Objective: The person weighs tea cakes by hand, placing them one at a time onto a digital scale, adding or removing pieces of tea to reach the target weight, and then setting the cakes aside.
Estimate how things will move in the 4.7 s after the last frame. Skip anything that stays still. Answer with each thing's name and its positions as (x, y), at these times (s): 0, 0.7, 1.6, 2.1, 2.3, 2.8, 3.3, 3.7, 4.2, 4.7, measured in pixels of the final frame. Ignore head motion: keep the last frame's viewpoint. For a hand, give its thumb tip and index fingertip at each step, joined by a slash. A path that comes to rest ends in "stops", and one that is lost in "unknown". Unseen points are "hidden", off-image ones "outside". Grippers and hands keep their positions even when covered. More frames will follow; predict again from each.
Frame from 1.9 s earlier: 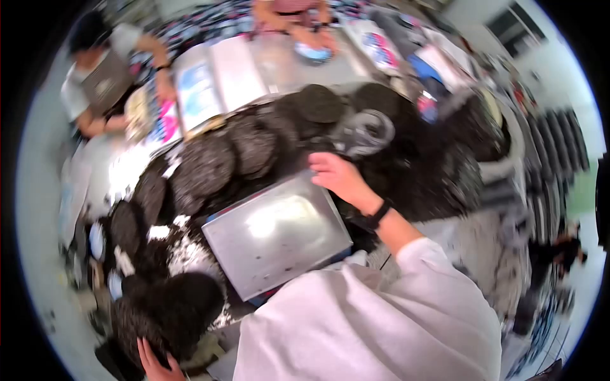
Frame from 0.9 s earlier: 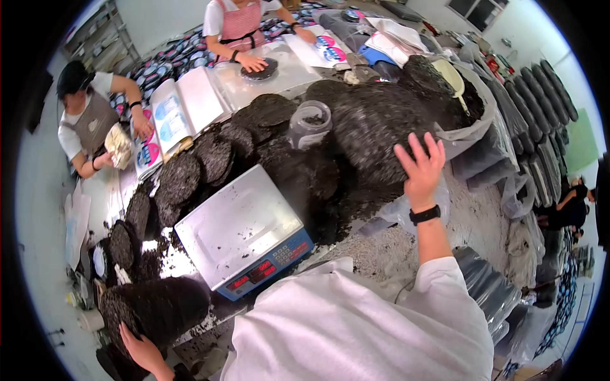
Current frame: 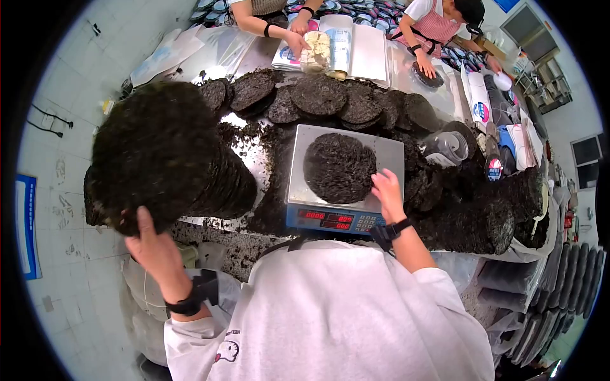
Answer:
round dark tea cake: (154, 154) (327, 112) (278, 130) (343, 160) (341, 170) (341, 170) (343, 170) (339, 168) (338, 168) (354, 163)
small dark tea piece: hidden hidden hidden hidden hidden hidden (448, 188) (430, 189) stops
small dark tea piece: hidden hidden hidden hidden hidden hidden hidden hidden (445, 186) (385, 181)
left hand: (141, 207)/(136, 201) (290, 124)/(288, 116) (241, 156)/(240, 147) (316, 164)/(311, 157) (305, 175)/(293, 166) (290, 164)/(278, 137) (356, 213)/(365, 173) (351, 204)/(356, 177) (342, 203)/(357, 177) (345, 196)/(364, 176)
right hand: (373, 175)/(379, 166) (376, 162)/(375, 154) (324, 174)/(323, 175) (473, 143)/(473, 140) (476, 145)/(474, 147) (437, 200)/(444, 211) (442, 201)/(444, 200) (415, 192)/(426, 190) (446, 192)/(453, 190) (385, 178)/(389, 174)

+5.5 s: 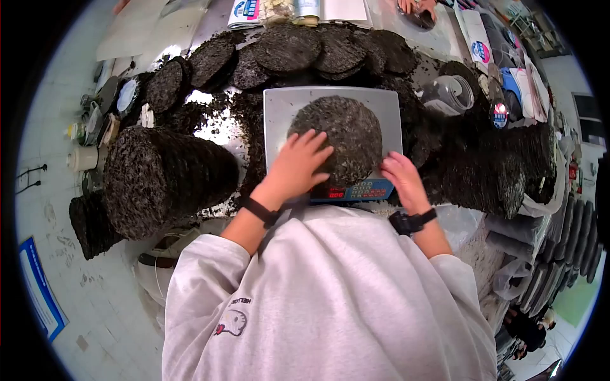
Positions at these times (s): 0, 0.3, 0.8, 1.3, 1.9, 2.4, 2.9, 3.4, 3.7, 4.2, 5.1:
round dark tea cake: (335, 140) (321, 130) (217, 48) (221, 58) stops
round dark tea cake: (509, 185) (509, 185) (509, 185) (509, 185) (508, 182) (516, 176) (406, 141) (347, 150) (380, 120) (342, 134) (340, 129)
left hand: (324, 172)/(334, 142) (311, 168)/(314, 136) (154, 233)/(138, 207) (163, 212)/(136, 175) (167, 204)/(140, 175) (186, 206)/(149, 166) (369, 123)/(378, 112) (308, 156)/(306, 130) (217, 213)/(169, 170) (158, 205)/(140, 178) (360, 171)/(364, 136)
right hand: (390, 160)/(389, 151) (350, 132)/(357, 119) (236, 39)/(238, 36) (246, 57)/(252, 50) (499, 188)/(513, 183) (527, 196)/(531, 194) (435, 204)/(428, 192) (389, 170)/(386, 146) (410, 147)/(413, 127) (380, 183)/(385, 159) (383, 126)/(383, 124)

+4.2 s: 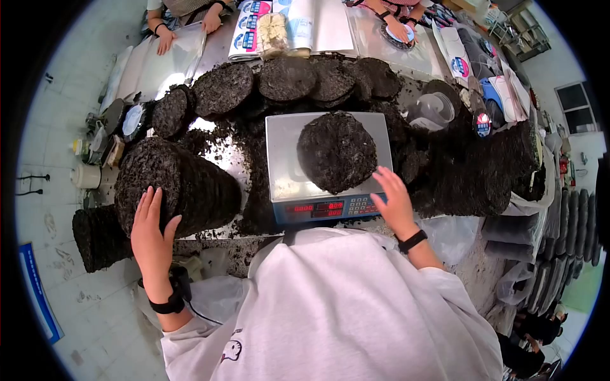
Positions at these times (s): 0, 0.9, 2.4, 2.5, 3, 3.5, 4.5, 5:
round dark tea cake: (150, 188) (150, 188) (111, 149) (239, 120) (336, 150) (336, 150) (371, 83) (406, 82)
left hand: (171, 213)/(157, 186) (355, 186)/(356, 154) (130, 199)/(113, 182) (200, 180)/(192, 171) (238, 162)/(219, 144) (354, 121)/(333, 59) (288, 178)/(281, 137) unknown
right hand: (374, 194)/(376, 172) (372, 145)/(373, 143) (360, 137)/(358, 120) (352, 142)/(348, 114) (424, 160)/(427, 148) (441, 179)/(442, 174) (396, 93)/(393, 89) unknown

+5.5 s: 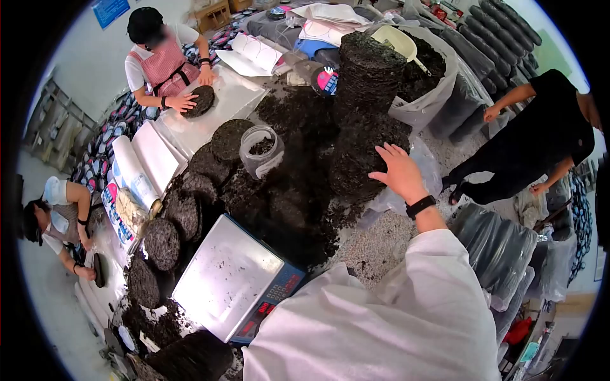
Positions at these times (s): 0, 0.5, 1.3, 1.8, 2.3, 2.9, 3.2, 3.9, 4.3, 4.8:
round dark tea cake: (360, 134) (367, 120) (207, 299) (213, 304) hidden hidden hidden hidden hidden hidden
round dark tea cake: outside outside outside (142, 356) (218, 294) (218, 294) (217, 291) (222, 288) stops
small dark tea piece: hidden hidden hidden hidden hidden hidden hidden (289, 186) (290, 179) (269, 228)

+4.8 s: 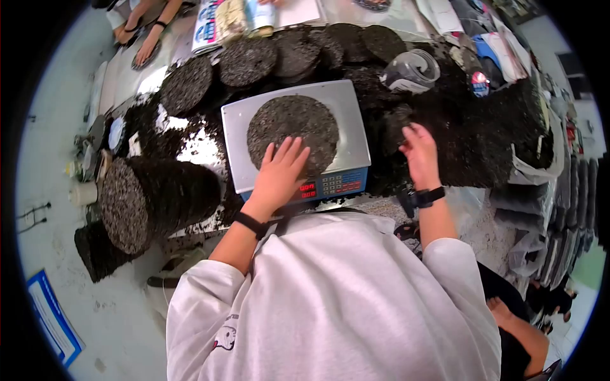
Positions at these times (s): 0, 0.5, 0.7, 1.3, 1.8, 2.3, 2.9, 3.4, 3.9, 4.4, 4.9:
round dark tea cake: (293, 136) (290, 129) (291, 131) (361, 25) (373, 40) stops
round dark tea cake: hidden hidden hidden (482, 156) (482, 156) (496, 150) (461, 113) (313, 112) (273, 143) hidden hidden
round dark tea cake: (122, 205) (122, 205) (122, 205) (122, 205) (122, 205) (122, 205) (122, 205) (117, 205) (140, 165) (271, 139) (271, 139)
left hand: (304, 179)/(309, 146) (303, 170)/(300, 136) (307, 177)/(307, 143) (149, 189)/(118, 174) (146, 192)/(125, 183) (158, 186)/(124, 167) (155, 186)/(129, 160) (137, 214)/(121, 195) (118, 204)/(123, 196) (254, 170)/(229, 127) (210, 149)/(177, 115)
right hand: (407, 127)/(407, 120) (348, 129)/(349, 127) (328, 134)/(331, 131) (368, 41)/(371, 45) (468, 131)/(486, 118) (500, 175)/(511, 162) (479, 149)/(482, 134) (348, 154)/(342, 125) (345, 161)/(344, 142) (383, 164)/(382, 143) (347, 105)/(357, 85)

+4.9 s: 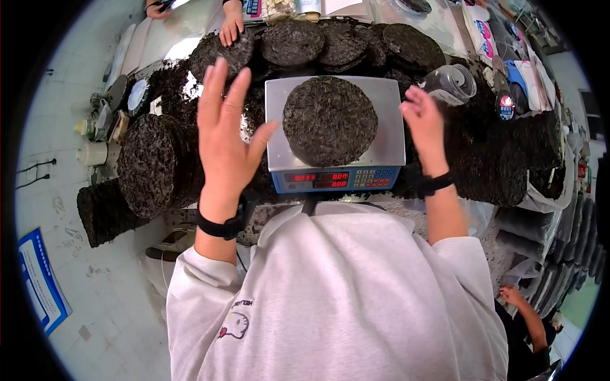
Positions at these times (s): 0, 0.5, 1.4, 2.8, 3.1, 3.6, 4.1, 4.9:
round dark tea cake: (330, 121) (338, 116) (340, 115) (345, 119) (345, 119) (345, 119) (345, 115) (353, 112)
small dark tea piece: hidden hidden hidden hidden hidden hidden (416, 125) (442, 108)
left hand: (273, 116)/(249, 70) (327, 164)/(329, 123) (345, 130)/(346, 106) (309, 102)/(296, 64) (287, 85)/(255, 38) (364, 139)/(363, 92) (356, 161)/(353, 114) (368, 151)/(363, 108)
right hand: (401, 104)/(410, 87) (361, 124)/(369, 114) (326, 124)/(346, 96) (456, 149)/(461, 147) (469, 123)/(471, 108) (450, 147)/(451, 140) (414, 135)/(418, 129) (452, 117)/(450, 102)

